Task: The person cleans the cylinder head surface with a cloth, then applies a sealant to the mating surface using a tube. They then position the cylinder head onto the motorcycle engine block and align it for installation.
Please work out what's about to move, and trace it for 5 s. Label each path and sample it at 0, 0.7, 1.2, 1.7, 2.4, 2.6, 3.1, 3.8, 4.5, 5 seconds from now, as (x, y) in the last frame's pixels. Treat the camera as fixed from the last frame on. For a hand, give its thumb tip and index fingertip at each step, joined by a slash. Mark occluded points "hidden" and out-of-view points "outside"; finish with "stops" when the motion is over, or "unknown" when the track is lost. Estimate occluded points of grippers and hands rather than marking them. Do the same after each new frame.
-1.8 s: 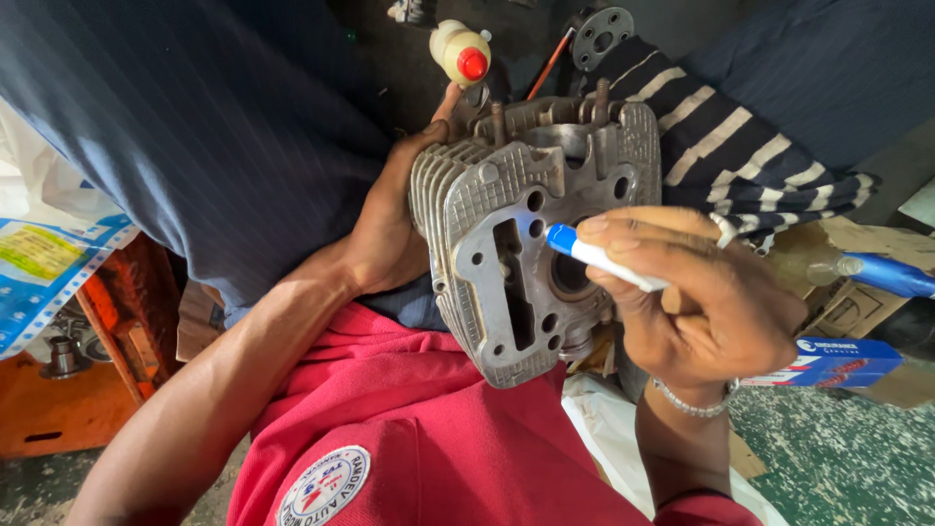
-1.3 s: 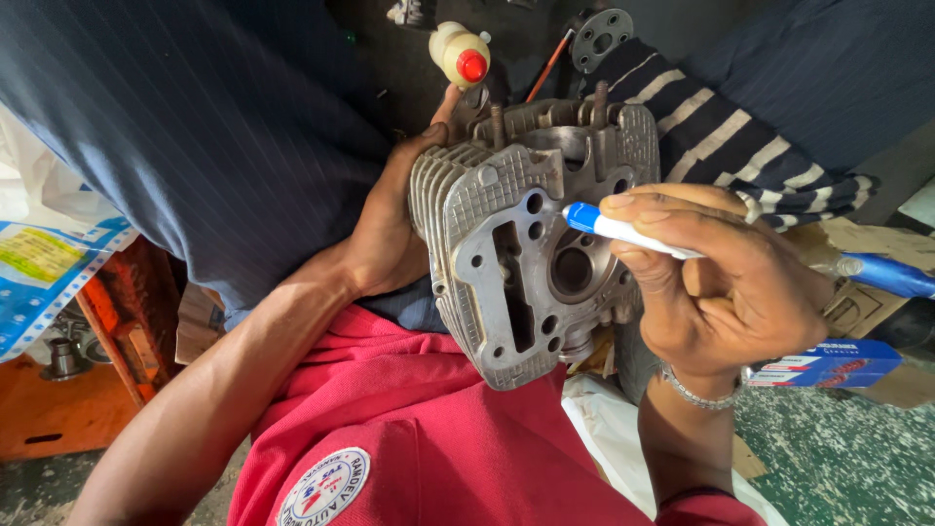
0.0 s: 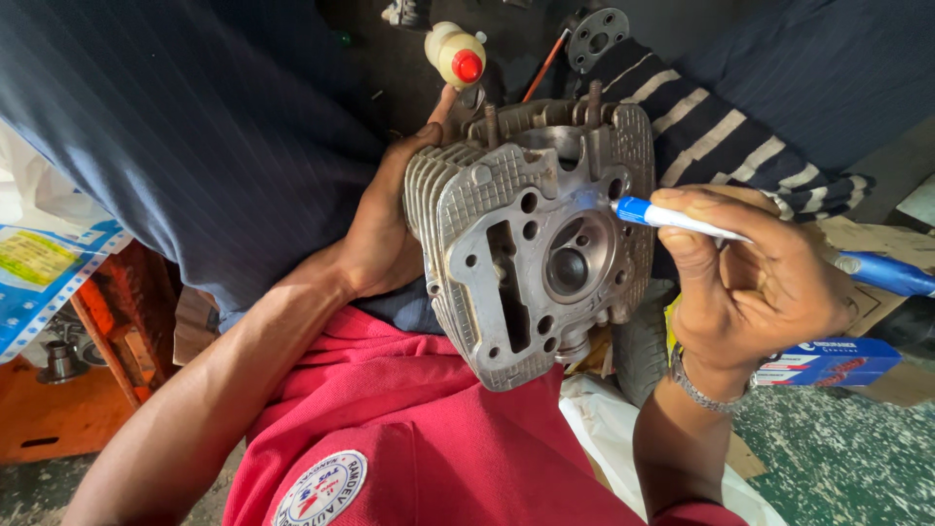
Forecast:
blue and white sealant tube: (672, 219) (637, 222) (600, 233) (579, 237) (585, 272) (585, 284) (582, 306) (567, 248) (547, 296) (526, 282)
left hand: (423, 131)/(461, 88) (425, 130)/(457, 88) (425, 130)/(460, 88) (436, 130)/(511, 149) (436, 133)/(514, 156) (437, 130)/(518, 158) (433, 129)/(511, 152) (440, 130)/(511, 140) stops
right hand: (675, 213)/(710, 197) (642, 220)/(672, 196) (605, 230)/(632, 204) (589, 244)/(607, 217) (592, 272)/(609, 251) (588, 280)/(609, 264) (584, 301)/(608, 287) (580, 249)/(607, 221) (537, 288)/(555, 271) (539, 271)/(553, 259)

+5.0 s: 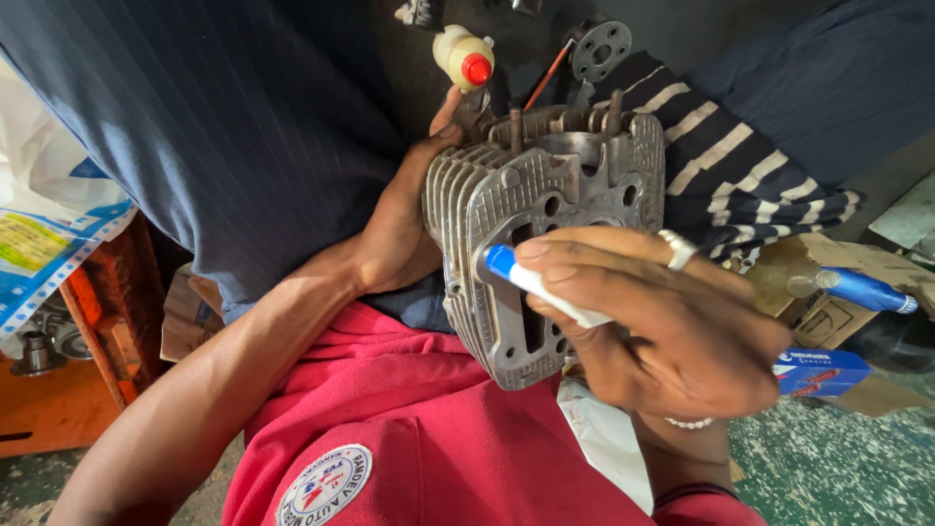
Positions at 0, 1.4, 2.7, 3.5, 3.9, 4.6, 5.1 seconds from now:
blue and white sealant tube: (538, 283) (552, 334) (543, 388) (565, 375) (573, 390) (597, 365) (609, 365)
right hand: (549, 273)/(567, 262) (573, 322)/(584, 312) (532, 375)/(536, 345) (571, 367)/(586, 350) (568, 382)/(590, 361) (598, 356)/(621, 349) (615, 354)/(635, 344)

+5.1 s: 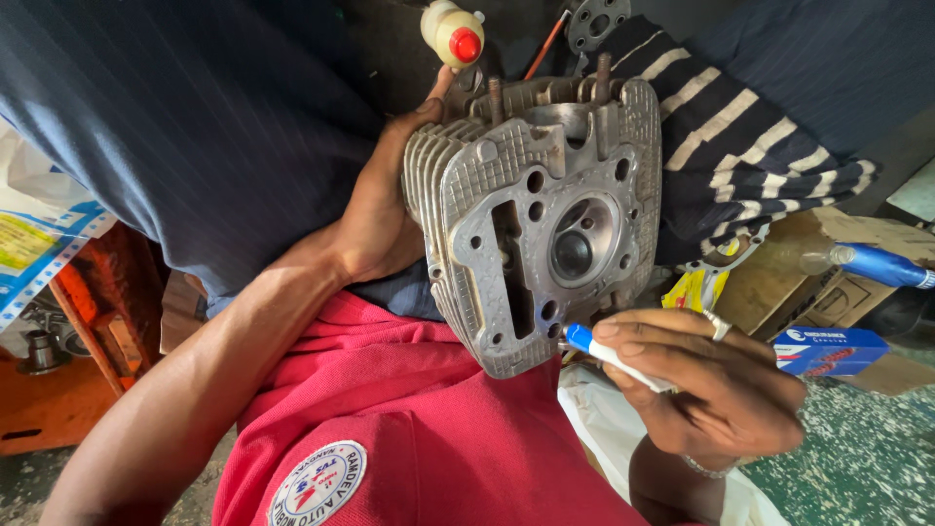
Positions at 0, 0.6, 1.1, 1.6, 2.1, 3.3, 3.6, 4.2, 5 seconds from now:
finned aluminium cylinder head: (530, 222) (527, 219) (520, 224) (484, 222) (478, 222) (485, 221) (488, 222) (494, 225) (497, 224)
blue and white sealant tube: (612, 357) (593, 375) (607, 357) (600, 336) (651, 301) (657, 254) (651, 208) (662, 208) (613, 192)
left hand: (426, 107)/(510, 134) (426, 102)/(508, 129) (415, 108)/(475, 75) (368, 99)/(446, 158) (359, 106)/(435, 160) (370, 110)/(447, 142) (374, 109)/(451, 146) (384, 112)/(461, 150) (389, 109)/(468, 149)
right hand: (618, 344)/(640, 334) (574, 363)/(595, 346) (594, 335)/(616, 337) (603, 331)/(627, 325) (659, 302)/(683, 289) (656, 246)/(682, 229) (656, 201)/(683, 184) (655, 192)/(680, 176) (618, 183)/(644, 163)

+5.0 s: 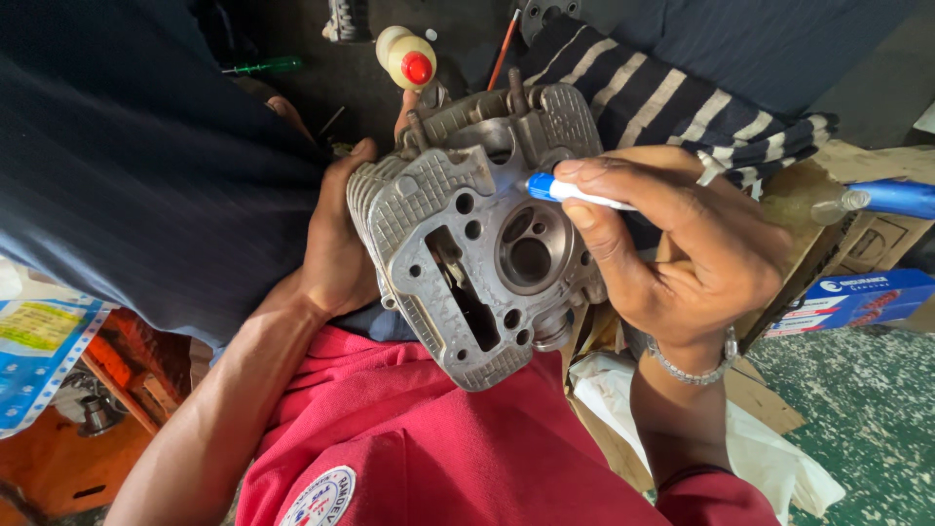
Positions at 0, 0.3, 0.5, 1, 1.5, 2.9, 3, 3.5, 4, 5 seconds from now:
finned aluminium cylinder head: (484, 234) (482, 232) (482, 233) (480, 232) (464, 233) (490, 296) (489, 292) (482, 286) (493, 305) (493, 305)
blue and white sealant tube: (574, 193) (575, 195) (570, 194) (647, 164) (839, 236) (514, 48) (493, 46) (457, 44) (484, 52) (605, 86)
small white tube cap: (431, 34) (431, 34) (431, 34) (431, 34) (431, 34) (431, 34) (431, 34) hidden hidden (506, 101)
left hand: (358, 143)/(443, 165) (352, 145)/(434, 165) (353, 142)/(432, 163) (353, 146)/(437, 167) (299, 141)/(381, 198) (393, 220)/(450, 247) (390, 218)/(448, 242) (376, 203)/(440, 219) (353, 228)/(388, 154) (485, 115)/(502, 64)
right hand: (579, 183)/(599, 160) (583, 190)/(604, 168) (583, 185)/(605, 162) (646, 152)/(687, 122) (812, 249)/(829, 229) (502, 27)/outside (445, 34)/(444, 14) (409, 14)/(424, 14) (694, 117)/(690, 113) (523, 124)/(520, 70)

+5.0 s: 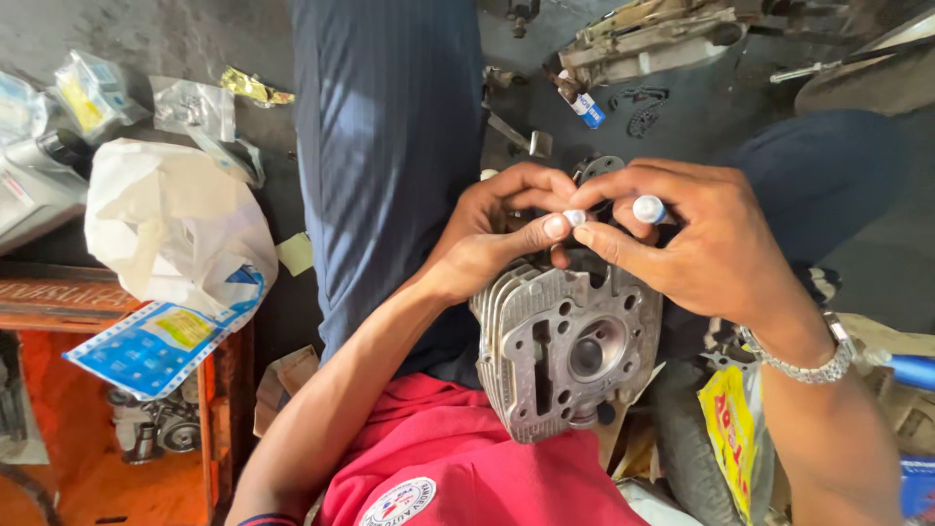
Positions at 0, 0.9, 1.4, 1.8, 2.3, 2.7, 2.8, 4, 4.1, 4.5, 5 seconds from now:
finned aluminium cylinder head: (565, 343) (565, 343) (565, 343) (565, 343) (565, 343) (565, 343) (565, 343) (565, 343) (562, 331) (577, 326) (547, 313)
blue and white sealant tube: (650, 210) (609, 213) (606, 214) (601, 211) (619, 209) (621, 206) (610, 213) (641, 182) (597, 197) hidden hidden
small white tube cap: (574, 218) (563, 222) (573, 222) (578, 221) (583, 223) (585, 221) (586, 221) (613, 183) (570, 195) hidden hidden
left hand: (561, 221)/(574, 192) (551, 229)/(545, 217) (557, 226)/(548, 221) (559, 223)/(548, 221) (567, 229)/(559, 223) (568, 228)/(560, 222) (569, 228)/(561, 225) (598, 171)/(632, 182) (618, 168)/(648, 149) (645, 162)/(657, 145) (521, 229)/(550, 217)
right hand: (588, 230)/(590, 194) (620, 233)/(584, 180) (615, 224)/(606, 187) (632, 213)/(612, 201) (611, 246)/(598, 184) (628, 229)/(614, 180) (630, 224)/(623, 187) (649, 203)/(629, 155) (602, 222)/(568, 183) (525, 288)/(463, 193) (855, 288)/(870, 280)

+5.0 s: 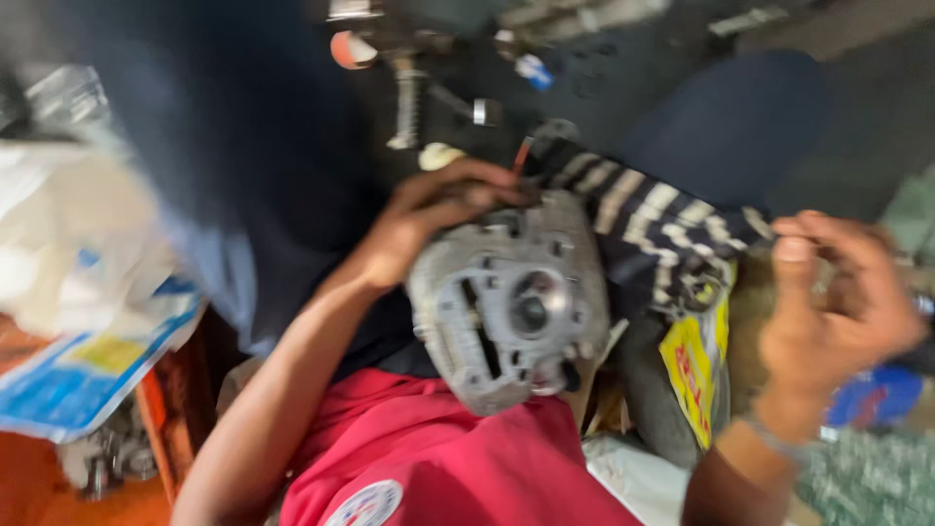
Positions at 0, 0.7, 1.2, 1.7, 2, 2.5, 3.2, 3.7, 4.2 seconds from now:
finned aluminium cylinder head: (508, 300) (492, 306) (480, 283) (464, 240) (491, 247) (548, 270) (543, 254) (563, 256) (593, 245)
left hand: (476, 207)/(504, 192) (422, 238)/(465, 193) (373, 230)/(424, 158) (326, 161)/(356, 161) (315, 161)/(383, 154) (387, 165)/(455, 177) (388, 143)/(470, 150) (390, 147)/(472, 150) (416, 144)/(491, 153)
right hand: (799, 238)/(812, 228) (708, 294)/(722, 287) (573, 359)/(531, 275) (555, 318)/(516, 219) (564, 320)/(534, 232) (637, 298)/(572, 231) (517, 369)/(564, 212) (544, 367)/(579, 213) (586, 375)/(615, 219)

